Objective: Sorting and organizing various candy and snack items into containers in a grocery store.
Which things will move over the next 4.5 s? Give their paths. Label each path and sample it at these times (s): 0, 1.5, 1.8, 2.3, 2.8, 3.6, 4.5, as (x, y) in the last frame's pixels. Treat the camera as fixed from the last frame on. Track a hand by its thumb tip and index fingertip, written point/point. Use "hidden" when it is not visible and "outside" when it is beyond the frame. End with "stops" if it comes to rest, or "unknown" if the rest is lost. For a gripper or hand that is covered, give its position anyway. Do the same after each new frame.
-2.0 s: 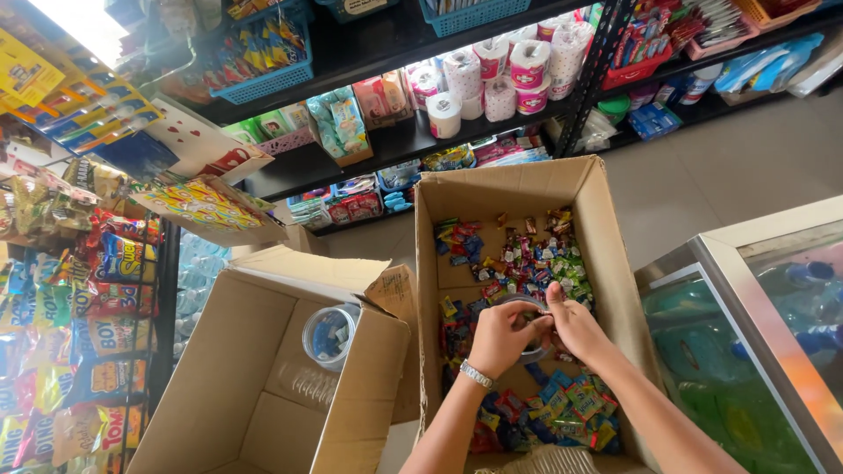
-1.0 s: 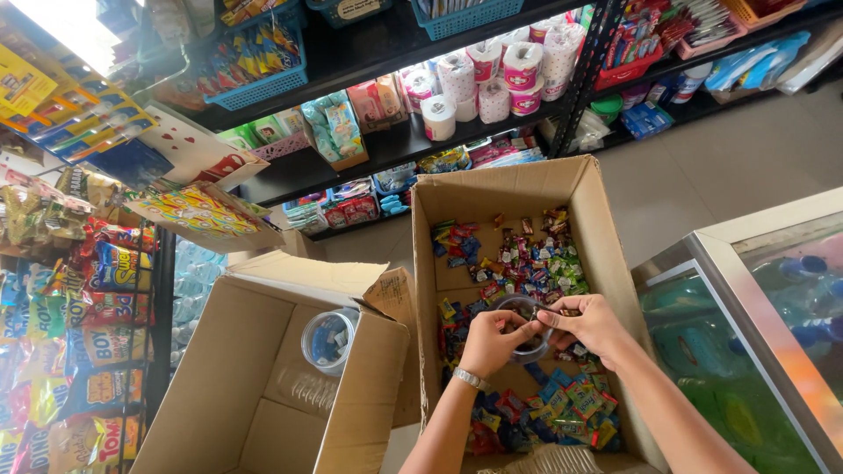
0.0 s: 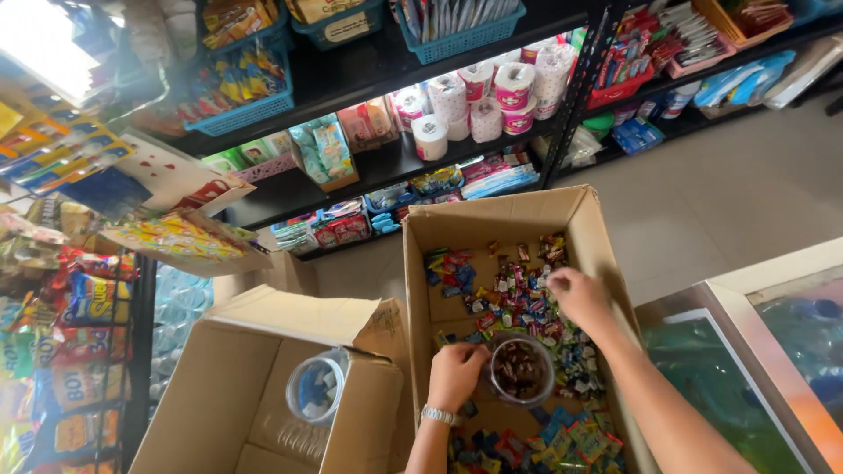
left hand: (485, 347)/(481, 355) (509, 267)/(502, 263) (496, 262)/(492, 259) (521, 329)/(497, 330) (513, 353)/(501, 363) (463, 293)/(464, 300) (475, 280)/(455, 285)
right hand: (548, 283)/(548, 278) (544, 260)/(557, 270) (540, 256)/(533, 263) (542, 350)/(545, 349) (559, 353)/(552, 340) (514, 279)/(516, 274) (495, 287)/(501, 279)

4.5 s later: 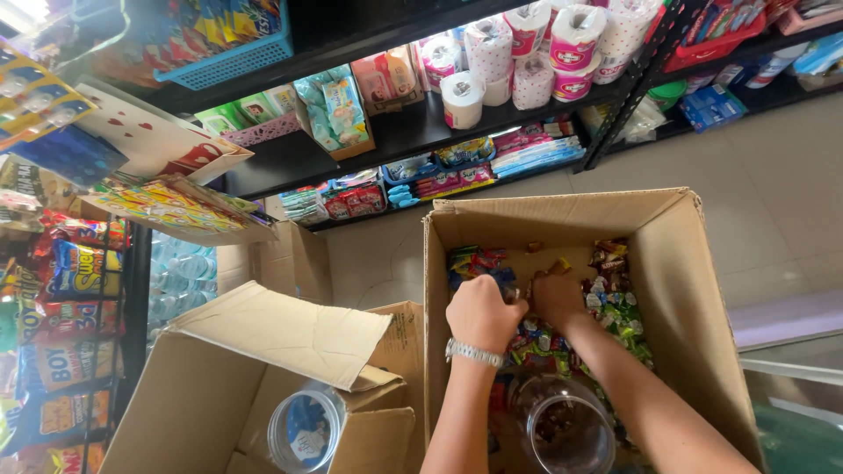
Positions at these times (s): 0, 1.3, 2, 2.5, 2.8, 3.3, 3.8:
handful of brown wrapped candies: (610, 255) (610, 255) (608, 239) (583, 247) (592, 271) (624, 351) (619, 441)
left hand: (524, 304)/(498, 307) (535, 387)/(526, 384) (572, 383)/(548, 377) (562, 388)/(541, 385) (562, 383)/(538, 384) (562, 353)/(563, 349) (624, 441)/(608, 422)
right hand: (536, 294)/(544, 284) (589, 427)/(592, 387) (580, 251)/(613, 245) (573, 256)/(581, 245) (565, 274)/(561, 262) (630, 316)/(619, 322) (627, 400)/(621, 434)

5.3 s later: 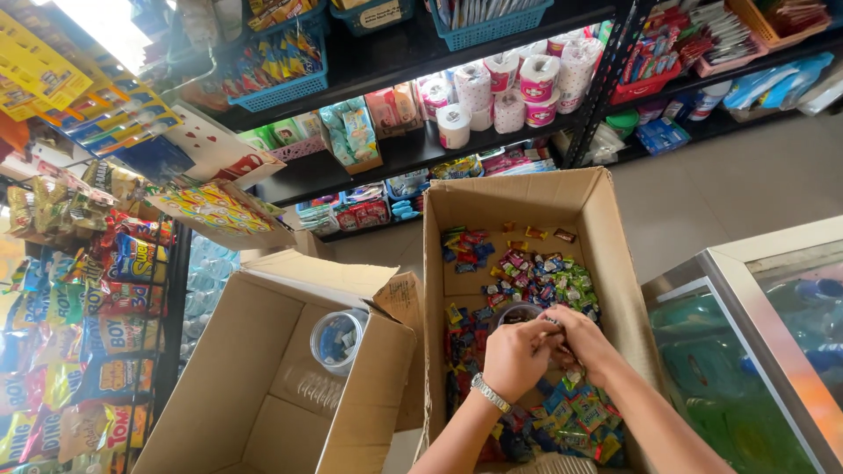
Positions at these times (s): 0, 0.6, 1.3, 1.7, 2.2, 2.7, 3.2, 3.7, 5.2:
brown wrapped candy: hidden hidden hidden hidden (562, 238) (555, 326) hidden hidden hidden
left hand: (555, 339)/(552, 331) (559, 349)/(568, 337) (525, 303)/(517, 306) (519, 259)/(518, 256) (517, 266)/(516, 269) (534, 246)/(516, 242) (536, 337)/(511, 330) (495, 272)/(478, 279) (519, 277)/(513, 272)
right hand: (552, 315)/(545, 327) (560, 307)/(555, 329) (568, 298)/(569, 319) (564, 263)/(569, 248) (560, 240)/(568, 241) (569, 332)/(571, 328) (565, 327)/(572, 327) (578, 240)/(588, 233) (545, 285)/(552, 273)

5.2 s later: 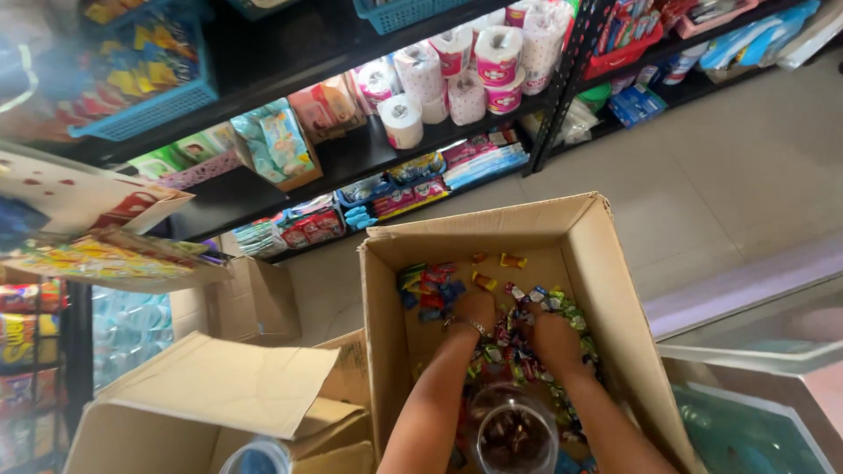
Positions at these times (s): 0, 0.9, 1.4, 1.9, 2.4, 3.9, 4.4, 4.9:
few yellow wrapped candies: hidden hidden hidden hidden hidden hidden (462, 302) (457, 276)
left hand: (490, 306)/(483, 299) (507, 282)/(493, 278) (515, 439)/(492, 430) (470, 369)/(459, 372) (471, 385)/(479, 385) (450, 350)/(461, 332) (472, 307)/(455, 309) (457, 283)/(457, 272)
right hand: (521, 327)/(528, 308) (553, 313)/(563, 309) (526, 291)/(536, 273) (548, 342)/(534, 330) (564, 404)/(554, 410) (571, 305)/(575, 291) (533, 325)/(541, 285) (558, 296)/(551, 277)

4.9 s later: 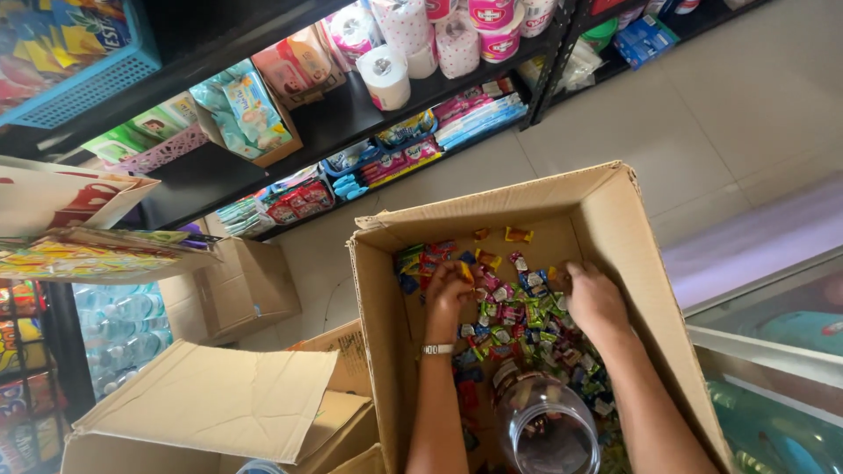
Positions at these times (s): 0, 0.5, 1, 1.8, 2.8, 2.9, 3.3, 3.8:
clear plastic candy jar with dark label: (545, 424) (545, 424) (545, 424) (545, 424) (545, 424) (545, 424) (545, 424) (531, 433)
few yellow wrapped candies: (465, 273) (495, 273) (473, 248) (476, 261) outside outside hidden hidden
few yellow-orange wrapped candies: (519, 236) (536, 244) (516, 256) (634, 308) outside outside (566, 463) hidden
left hand: (466, 281)/(465, 268) (490, 270)/(488, 268) (485, 246)/(466, 245) (491, 270)/(475, 263) outside/(533, 462) outside/(535, 449) outside/(520, 465) outside/(497, 466)
right hand: (575, 290)/(567, 269) (540, 253)/(556, 228) (522, 268)/(520, 249) (640, 329)/(623, 306) outside outside outside/(586, 469) outside

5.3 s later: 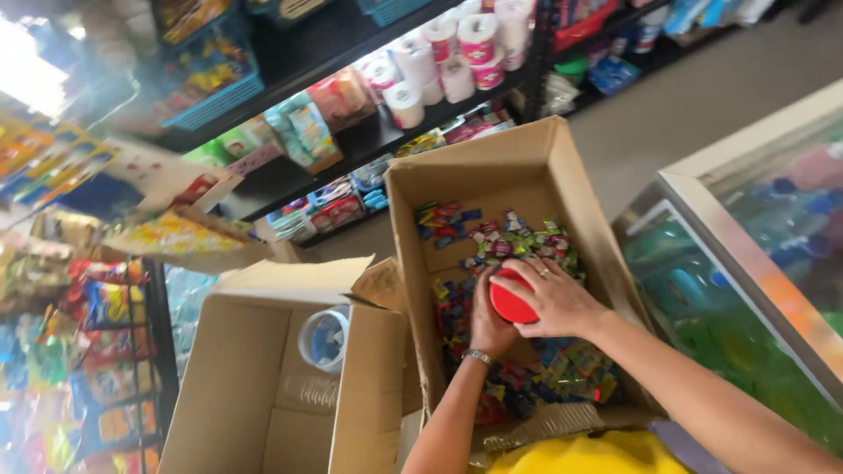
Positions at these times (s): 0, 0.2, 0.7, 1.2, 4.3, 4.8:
clear plastic candy jar with dark label: (507, 305) (506, 306) (509, 301) (513, 307) outside hidden
left hand: (527, 310)/(489, 265) (531, 324)/(488, 271) (533, 320)/(494, 270) (539, 328)/(496, 271) outside outside/(683, 457)
right hand: (519, 332)/(496, 278) (514, 332)/(490, 277) (493, 308)/(534, 260) (520, 338)/(522, 272) unknown

